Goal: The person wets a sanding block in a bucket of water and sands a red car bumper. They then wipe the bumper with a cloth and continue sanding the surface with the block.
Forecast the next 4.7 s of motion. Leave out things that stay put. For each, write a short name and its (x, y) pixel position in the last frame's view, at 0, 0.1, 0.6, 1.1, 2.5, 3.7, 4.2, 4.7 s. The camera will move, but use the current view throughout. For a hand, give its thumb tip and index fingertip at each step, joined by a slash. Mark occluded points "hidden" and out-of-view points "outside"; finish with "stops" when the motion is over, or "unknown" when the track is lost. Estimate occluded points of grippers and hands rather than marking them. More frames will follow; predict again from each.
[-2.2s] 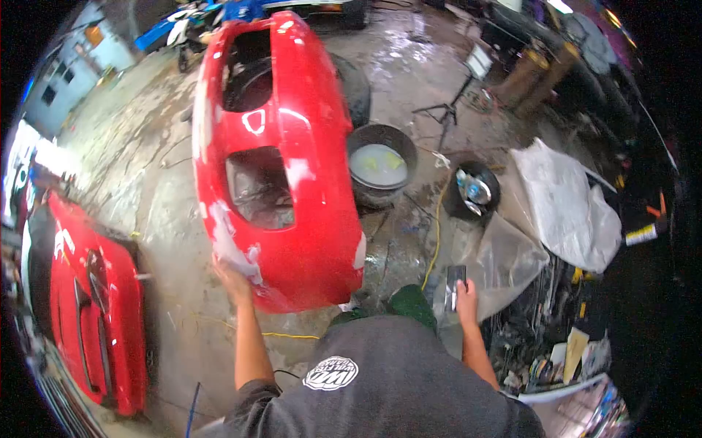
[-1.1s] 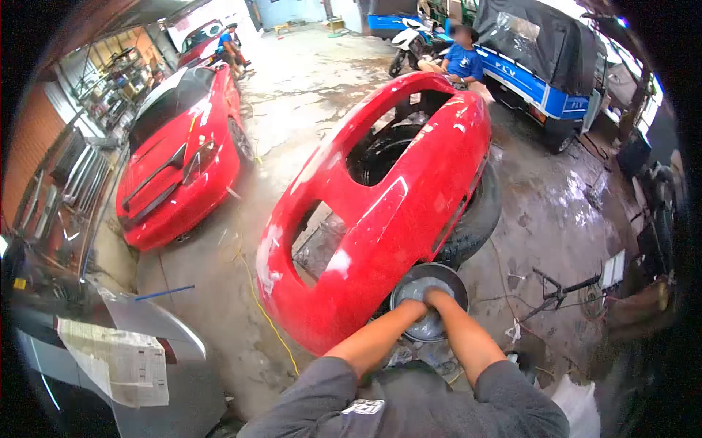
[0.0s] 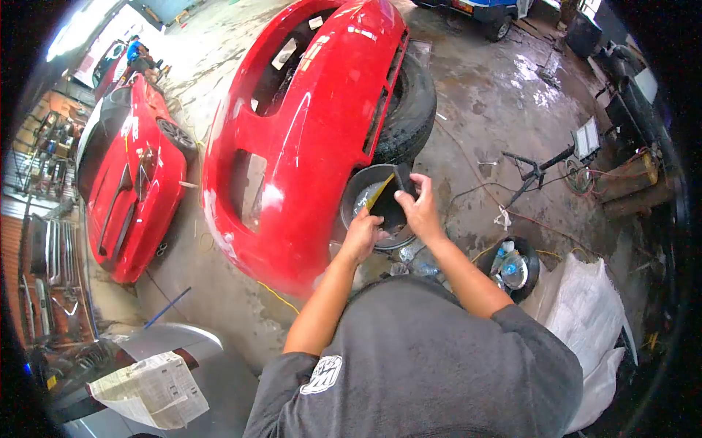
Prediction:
black sanding block: (405, 186) (393, 190) (383, 203) (318, 206) (346, 253) hidden (208, 252) (214, 254)
dark sandpaper sheet: (383, 201) (384, 201) (374, 194) (309, 204) (343, 245) hidden (209, 253) (215, 255)
left hand: (381, 217)/(384, 199) (378, 204)/(383, 193) (364, 201)/(376, 194) (306, 206)/(304, 191) (251, 271)/(242, 268) (271, 292)/(277, 290) (261, 283)/(270, 272) (260, 277)/(273, 267)
right hand: (398, 193)/(412, 176) (388, 204)/(403, 179) (376, 218)/(386, 183) (334, 209)/(326, 182) (337, 261)/(350, 237) (360, 192)/(369, 182) (217, 257)/(215, 261) (222, 257)/(223, 261)

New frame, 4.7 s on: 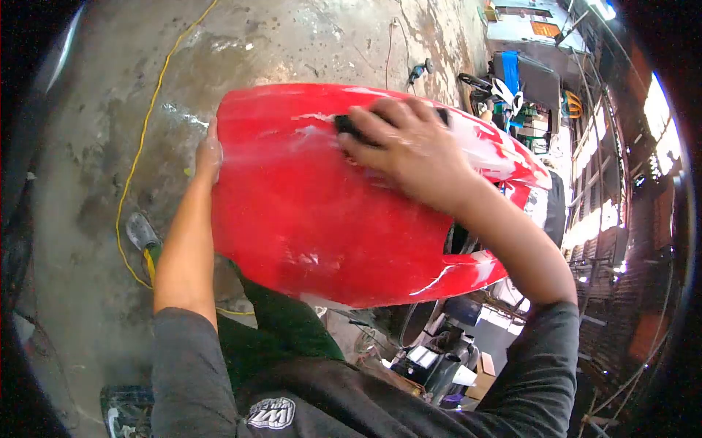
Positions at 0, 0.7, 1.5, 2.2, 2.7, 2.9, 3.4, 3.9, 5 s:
black sanding block: (389, 124) (374, 125) (371, 134) (436, 164) (426, 162) (351, 137) (336, 130) (513, 251) (489, 267)
dark sandpaper sheet: (385, 124) (370, 125) (368, 134) (431, 165) (421, 162) (348, 137) (334, 130) (513, 244) (487, 265)
left hand: (211, 120)/(230, 134) (212, 120)/(220, 139) (209, 122)/(218, 139) (212, 121)/(217, 126) (211, 121)/(216, 135) (209, 121)/(217, 129) (210, 124)/(216, 125) (269, 107)/(246, 88) (385, 242)/(408, 192)
right hand: (387, 155)/(361, 139) (363, 158)/(340, 142) (356, 164)/(334, 151) (427, 186)/(401, 174) (410, 184)/(391, 164) (337, 169)/(324, 150) (313, 156)/(305, 143) (505, 255)/(526, 234) (514, 258)/(507, 243)

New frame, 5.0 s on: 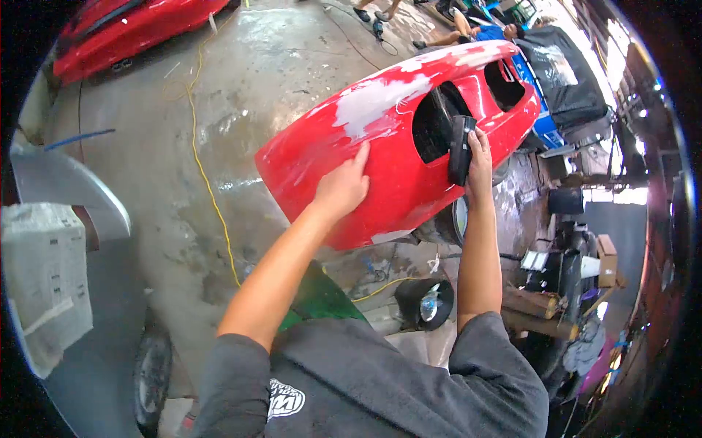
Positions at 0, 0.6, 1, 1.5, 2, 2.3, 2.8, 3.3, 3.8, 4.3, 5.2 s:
black sanding block: (461, 150) (464, 150) (462, 147) (372, 123) (429, 93) (434, 89) (458, 105) (448, 101) (454, 89) (456, 82) (459, 86)
dark sandpaper sheet: (458, 150) (461, 148) (459, 144) (376, 119) (432, 89) (436, 86) (460, 103) (451, 100) (456, 87) stops
left hand: (365, 178)/(363, 147) (302, 174)/(325, 148) (326, 150)/(355, 128) (408, 60)/(415, 46) (449, 68)/(449, 65) (443, 67)/(443, 64) (447, 79)/(448, 75) (436, 88)/(432, 99) (446, 64)/(440, 59) (444, 64)/(438, 59) (444, 64)/(445, 64)
right hand: (471, 133)/(466, 126) (476, 139)/(472, 131) (471, 137)/(476, 132) (358, 112)/(386, 125) (422, 85)/(441, 91) (429, 79)/(445, 89) (476, 109)/(470, 106) (451, 99)/(451, 112) (449, 89)/(450, 101) (449, 83)/(452, 94) (452, 87)/(454, 98)

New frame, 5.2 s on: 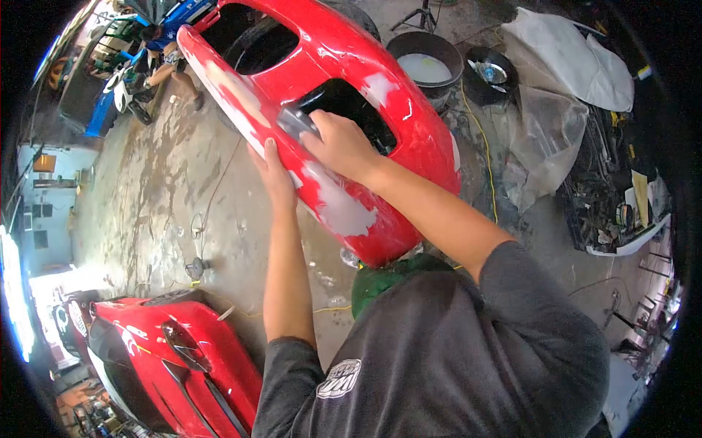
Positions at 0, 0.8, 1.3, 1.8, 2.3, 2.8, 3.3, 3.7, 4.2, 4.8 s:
black sanding block: (299, 125) (339, 169) (346, 173) (293, 121) (286, 127) (312, 150) (346, 183) (440, 204) (425, 213) (434, 233)
dark sandpaper sheet: (296, 123) (336, 166) (342, 171) (289, 119) (283, 125) (308, 149) (343, 181) (437, 200) (422, 209) (431, 228)
left hand: (268, 140)/(260, 131) (267, 139)/(256, 133) (277, 140)/(254, 140) (272, 142)/(262, 134) (266, 144)/(256, 140) (266, 144)/(256, 139) (279, 139)/(254, 137) (340, 177)/(280, 177) (376, 217)/(313, 216) (360, 235)/(313, 217)
right hand: (306, 136)/(317, 128) (346, 178)/(351, 167) (348, 182)/(354, 171) (301, 132)/(313, 127) (296, 138)/(303, 129) (318, 160)/(328, 153) (352, 196)/(357, 184) (440, 208)/(445, 200) (427, 220)/(433, 209) (434, 238)/(441, 228)

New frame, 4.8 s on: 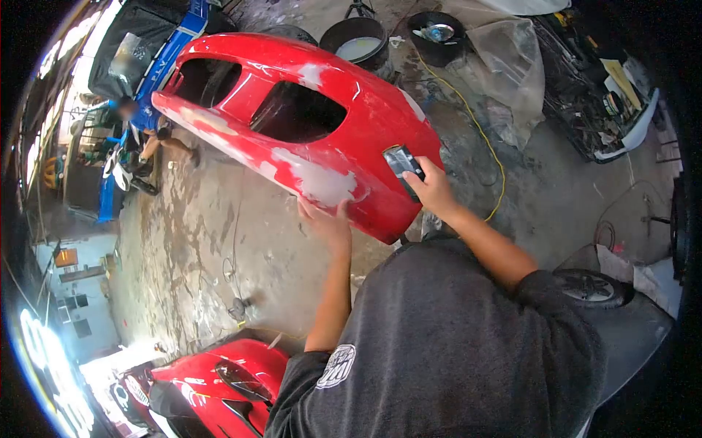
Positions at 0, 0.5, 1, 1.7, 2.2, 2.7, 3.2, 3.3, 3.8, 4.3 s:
black sanding block: (405, 169) (488, 261) (502, 301) (542, 245) (553, 200) (552, 143) (397, 7) (363, 10) (352, 22) (342, 34)
dark sandpaper sheet: (400, 165) (489, 258) (502, 298) (541, 242) (552, 197) (550, 140) (393, 7) (357, 11) (348, 23) (340, 35)
red car bumper: (291, 109) (291, 109) (291, 109) (291, 109) (285, 122) (279, 115) (276, 117) (272, 117) (261, 83) (261, 83)
left hand: (347, 201)/(297, 197) (256, 172)/(227, 171) (309, 169)/(265, 169) (385, 211)/(346, 219) (393, 211)/(366, 234) (390, 209)/(371, 237) (414, 199)/(398, 209) (417, 196)/(404, 207) (412, 101)/(397, 114) (374, 48)/(371, 53)
right hand: (406, 173)/(411, 163) (486, 259)/(493, 257) (501, 299)/(507, 302) (539, 241)/(544, 241) (551, 198)/(555, 200) (547, 137)/(552, 138) (396, 5)/(395, 5) (367, 8)/(362, 6) (368, 72)/(366, 72) (349, 30)/(341, 29)

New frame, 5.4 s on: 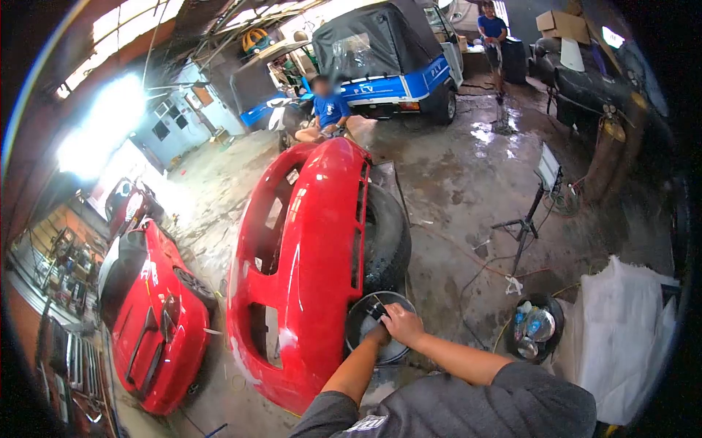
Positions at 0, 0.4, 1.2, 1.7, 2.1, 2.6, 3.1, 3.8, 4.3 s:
black sanding block: (378, 312) (378, 314) (386, 316) (391, 317) (396, 324) (392, 303) (373, 321) stops
dark sandpaper sheet: (375, 309) (375, 311) (369, 320) (366, 326) (375, 325) (352, 310) (368, 317) stops
left hand: (392, 331)/(389, 323) (390, 337)/(388, 333) (372, 337)/(368, 321) (368, 337)/(351, 314) (376, 338)/(368, 316) (346, 323)/(338, 315) (362, 321)/(368, 319) stops
right hand: (383, 318)/(386, 307) (383, 321)/(382, 310) (380, 328)/(374, 322) (390, 308)/(389, 300) (394, 302)/(385, 307) (393, 311)/(395, 297) (375, 333)/(379, 315) (376, 331)/(382, 307) (376, 333)/(381, 309)

